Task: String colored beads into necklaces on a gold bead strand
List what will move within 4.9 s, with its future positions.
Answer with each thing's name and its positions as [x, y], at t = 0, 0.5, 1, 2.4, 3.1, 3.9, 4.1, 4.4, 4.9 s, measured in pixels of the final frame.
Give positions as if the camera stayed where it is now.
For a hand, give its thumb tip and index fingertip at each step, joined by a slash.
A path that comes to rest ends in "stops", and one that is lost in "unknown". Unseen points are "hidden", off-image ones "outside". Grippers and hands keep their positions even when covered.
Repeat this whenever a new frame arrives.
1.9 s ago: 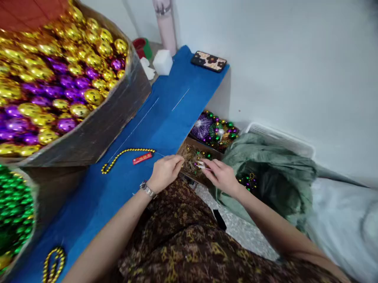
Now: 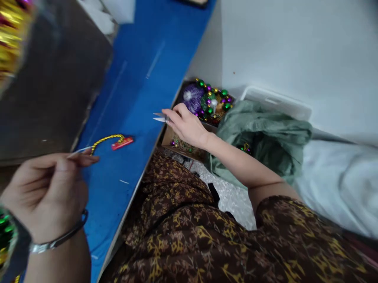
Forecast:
short gold bead strand with thread: hidden [6, 213] [49, 193] [64, 190] [66, 190] [65, 191] [58, 193] [50, 194] [40, 155]
pink thread snips: [162, 118] [135, 120] [146, 117] stops
long beading needle: [155, 60] [155, 60] hidden [91, 194] [92, 197] [97, 201] [91, 206] [67, 211] hidden
right hand: [175, 125]/[171, 114] [133, 115]/[131, 112] [141, 81]/[145, 84] [81, 205]/[83, 204] [82, 208]/[85, 206] [85, 212]/[90, 209] [80, 220]/[81, 216] [43, 231]/[49, 224] unknown

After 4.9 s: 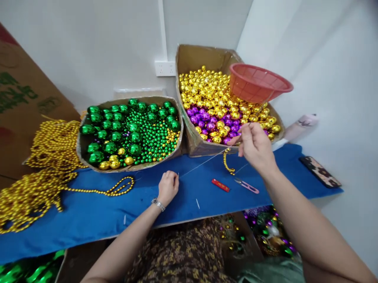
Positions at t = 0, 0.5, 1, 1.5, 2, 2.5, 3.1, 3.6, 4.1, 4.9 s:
short gold bead strand with thread: [226, 162] [233, 179] [221, 178] [230, 177] stops
long beading needle: [251, 118] [269, 57] [205, 146] [191, 167] [182, 170] [176, 168] [171, 169] [171, 172] [170, 173] [178, 170]
small green bead: hidden hidden hidden hidden hidden hidden [154, 155] [154, 159] [155, 161] [185, 177]
left hand: [177, 176]/[178, 179] [191, 179]/[191, 182] [181, 187]/[182, 189] [156, 150]/[158, 150] [159, 148]/[164, 147] [159, 150]/[163, 151] [153, 155]/[154, 152] [152, 158]/[154, 155] [154, 162]/[154, 156] [128, 143]/[129, 141]
right hand: [242, 127]/[238, 132] [246, 113]/[236, 117] [214, 156]/[208, 152] [201, 182]/[196, 179] [193, 183]/[188, 180] [188, 180]/[183, 179] [184, 183]/[180, 180] [183, 184]/[179, 181] [184, 185]/[178, 184] [188, 182]/[184, 179]

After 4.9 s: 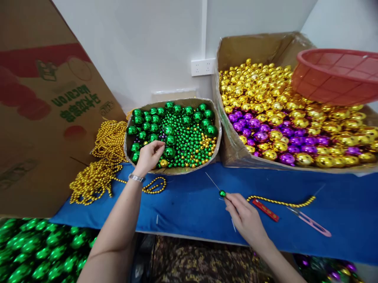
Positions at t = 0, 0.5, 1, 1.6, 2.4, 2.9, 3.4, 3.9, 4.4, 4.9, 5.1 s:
long beading needle: [214, 183] [209, 182] [213, 187] [219, 191] [221, 191] [220, 190] [220, 191] [220, 191] [222, 193] stops
small green bead: [223, 193] [217, 195] [223, 198] [230, 203] [231, 204] [230, 203] [230, 203] [230, 203] [232, 206] stops
large purple bead: hidden hidden hidden hidden hidden hidden [280, 120] [169, 167] stops
left hand: [165, 147]/[166, 145] [150, 144]/[151, 141] [206, 132]/[207, 122] [260, 137]/[268, 125] [267, 136]/[271, 124] [269, 137]/[275, 127] [273, 125]/[282, 112] [206, 138]/[210, 125] [259, 135]/[252, 119] [253, 131]/[263, 121] [258, 123]/[269, 115]
right hand: [227, 201]/[221, 195] [223, 204]/[218, 198] [229, 205]/[222, 201] [237, 211]/[229, 207] [238, 210]/[229, 206] [238, 211]/[229, 206] [238, 210]/[229, 206] [237, 209]/[230, 208] [239, 213]/[230, 210] stops

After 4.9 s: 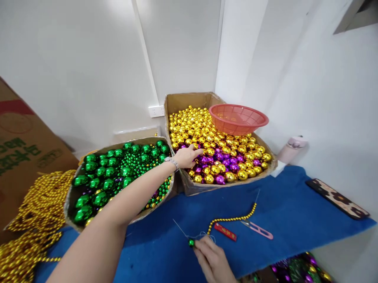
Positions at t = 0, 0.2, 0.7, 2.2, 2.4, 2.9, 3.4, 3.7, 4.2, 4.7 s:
long beading needle: [182, 230] [181, 230] [182, 230] [180, 232] [183, 231] [174, 233] [159, 233] [156, 250] [153, 257] [156, 253]
small green bead: [191, 243] [191, 242] [191, 242] [189, 245] [193, 242] [183, 245] [169, 246] [165, 261] [162, 266] [168, 266]
large purple bead: hidden [198, 149] [139, 207] stops
large purple bead: hidden hidden hidden hidden [196, 141] [149, 181] [138, 217] [134, 229] [129, 237] [125, 238]
left hand: [195, 163]/[201, 153] [195, 157]/[201, 149] [152, 181]/[155, 169] [204, 162]/[207, 156] [199, 146]/[197, 139] [152, 183]/[151, 177] [132, 214]/[140, 211] [126, 224]/[137, 224] [122, 233]/[134, 233] [124, 239]/[128, 224]
right hand: [197, 249]/[190, 247] [197, 249]/[190, 248] [197, 249]/[191, 248] [195, 252]/[189, 250] [197, 250]/[190, 249] [188, 252]/[182, 247] [176, 255]/[170, 250] [172, 269]/[165, 263] [169, 276]/[164, 271] [174, 273]/[169, 267]

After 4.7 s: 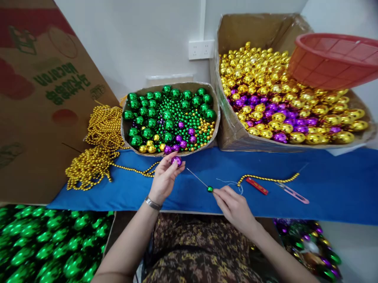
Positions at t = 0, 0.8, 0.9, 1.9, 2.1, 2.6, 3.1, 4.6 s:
long beading needle: [198, 179] [199, 176] [204, 173] [195, 170] [196, 170] [201, 176] [204, 163] [210, 161]
small green bead: [210, 189] [212, 186] [215, 183] [207, 181] [209, 181] [209, 182] [218, 178] [224, 176]
large purple bead: [177, 162] [180, 162] [175, 144] hidden hidden hidden hidden hidden
large gold bead: hidden hidden hidden [174, 151] [179, 158] [189, 166] [211, 170] [217, 169]
left hand: [177, 162]/[176, 154] [185, 164]/[181, 154] [180, 146]/[176, 137] [171, 150]/[174, 143] [176, 157]/[179, 148] [191, 168]/[191, 159] [194, 143]/[196, 140] [202, 132]/[204, 131]
right hand: [216, 195]/[210, 191] [220, 191]/[214, 187] [222, 189]/[216, 185] [214, 187]/[208, 183] [216, 187]/[210, 183] [217, 187]/[210, 183] [222, 184]/[218, 180] [229, 182]/[223, 179]

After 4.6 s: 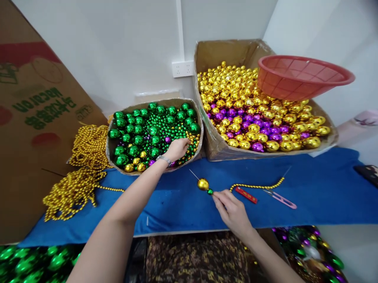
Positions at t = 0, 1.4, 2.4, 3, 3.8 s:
long beading needle: [197, 177] [197, 176] [190, 176] [178, 176] [180, 182]
small green bead: [210, 192] [210, 192] [202, 191] [192, 188] [194, 192]
large gold bead: [203, 185] [203, 184] [196, 184] [185, 182] [186, 187]
small purple bead: hidden hidden hidden [164, 164] [175, 176]
left hand: [188, 147]/[191, 146] [188, 145]/[191, 142] [148, 136]/[151, 138] [163, 163]/[167, 160] [174, 176]/[175, 172]
right hand: [215, 198]/[210, 195] [214, 198]/[209, 194] [206, 197]/[201, 192] [199, 194]/[194, 191] [199, 198]/[195, 195]

